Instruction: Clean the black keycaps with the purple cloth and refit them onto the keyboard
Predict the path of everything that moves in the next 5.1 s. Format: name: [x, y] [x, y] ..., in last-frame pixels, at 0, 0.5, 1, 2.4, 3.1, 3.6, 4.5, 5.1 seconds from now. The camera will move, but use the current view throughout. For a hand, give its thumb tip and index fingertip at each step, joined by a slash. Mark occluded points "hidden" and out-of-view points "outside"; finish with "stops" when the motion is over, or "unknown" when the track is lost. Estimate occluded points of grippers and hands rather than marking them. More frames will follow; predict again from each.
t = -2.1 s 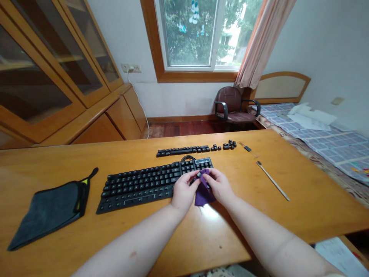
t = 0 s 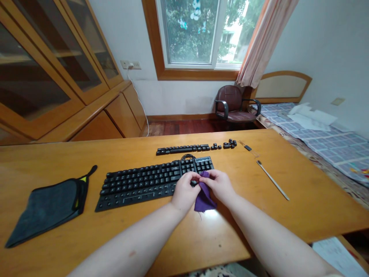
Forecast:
purple cloth: [204, 195] [208, 185] [209, 182] hidden hidden [228, 166] [233, 146] [235, 137]
small black keycap: [198, 179] [200, 174] [199, 176] [205, 173] [205, 175] hidden hidden hidden
left hand: [201, 183]/[201, 180] [201, 180]/[199, 173] [196, 176]/[200, 167] [203, 186]/[203, 176] [204, 189]/[204, 173] [204, 187]/[205, 174] [203, 187]/[206, 177] [203, 187]/[206, 178]
right hand: [199, 179]/[201, 179] [210, 168]/[209, 170] [203, 182]/[198, 174] [206, 174]/[204, 171] [206, 174]/[205, 176] [220, 163]/[219, 162] [228, 138]/[233, 140] [230, 137]/[232, 139]

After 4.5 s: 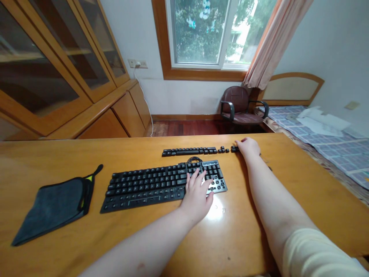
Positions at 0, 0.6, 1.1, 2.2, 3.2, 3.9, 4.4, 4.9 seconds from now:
purple cloth: [242, 150] [243, 140] [223, 186] [210, 183] [205, 190] [206, 186] [204, 185] [208, 184]
small black keycap: hidden [238, 142] [208, 178] [206, 177] [202, 174] [202, 174] [203, 175] [206, 177]
left hand: [211, 192]/[214, 182] [210, 193]/[214, 183] [210, 190]/[210, 174] [205, 181]/[205, 176] [201, 178]/[202, 172] [201, 178]/[199, 170] [202, 179]/[202, 174] [206, 181]/[205, 177]
right hand: [236, 141]/[241, 143] [238, 141]/[241, 142] [211, 176]/[211, 175] [212, 176]/[209, 174] [204, 184]/[204, 170] [207, 180]/[205, 170] [205, 181]/[202, 170] [207, 178]/[206, 178]

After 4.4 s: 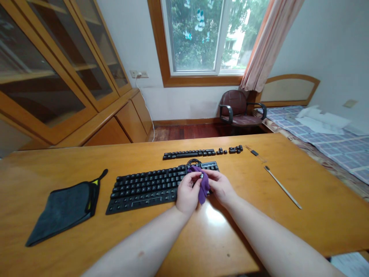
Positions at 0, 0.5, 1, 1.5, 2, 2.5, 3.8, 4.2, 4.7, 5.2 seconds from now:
right hand: [203, 181]/[201, 171] [206, 178]/[205, 178] [206, 178]/[205, 177] [207, 176]/[204, 173] [206, 177]/[203, 174] [206, 176]/[203, 173] [207, 177]/[205, 177] [206, 178]/[205, 173] [206, 177]/[205, 178] [207, 176]/[206, 178]

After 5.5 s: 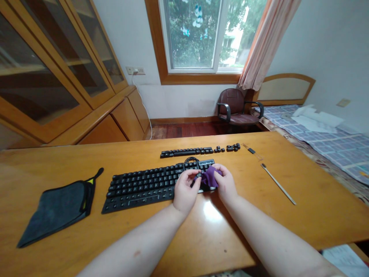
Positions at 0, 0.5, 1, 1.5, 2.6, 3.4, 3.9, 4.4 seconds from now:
purple cloth: [210, 177] [211, 189] [211, 188] hidden hidden hidden hidden hidden
small black keycap: [199, 175] [200, 175] [199, 176] [215, 173] [214, 177] hidden hidden hidden
left hand: [200, 179]/[198, 172] [195, 177]/[199, 170] [196, 177]/[198, 167] [206, 186]/[211, 180] [210, 194]/[211, 177] stops
right hand: [211, 172]/[213, 174] [203, 178]/[202, 173] [204, 177]/[203, 172] [215, 174]/[214, 171] [216, 177]/[213, 177] [236, 159]/[233, 159] [245, 145]/[245, 147] [240, 145]/[237, 142]

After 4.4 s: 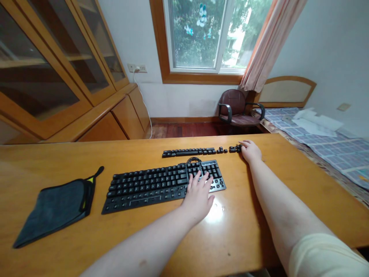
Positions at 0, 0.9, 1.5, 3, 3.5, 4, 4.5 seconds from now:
long black keycap: [240, 146] [244, 148] [248, 145] [211, 179] [208, 177] [206, 173] [212, 180]
right hand: [243, 146]/[239, 143] [244, 150]/[242, 146] [245, 148]/[245, 145] [220, 180]/[218, 172] [212, 183]/[213, 175] [212, 179]/[209, 176] [216, 171]/[216, 170]

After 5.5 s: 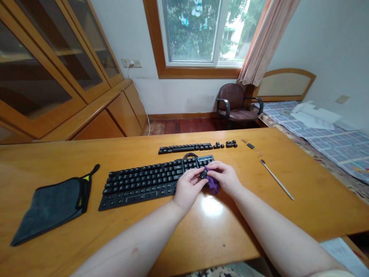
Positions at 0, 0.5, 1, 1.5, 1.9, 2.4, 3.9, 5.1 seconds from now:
left hand: [206, 180]/[205, 168] [200, 174]/[198, 166] [204, 177]/[197, 162] [204, 178]/[201, 165] [205, 180]/[201, 168] [205, 180]/[201, 170] [204, 182]/[204, 170] [201, 176]/[198, 161]
right hand: [208, 172]/[208, 169] [208, 173]/[207, 170] [208, 171]/[207, 167] [207, 176]/[203, 164] [207, 174]/[206, 168] [207, 173]/[206, 168] [203, 178]/[203, 170] [205, 186]/[201, 171]

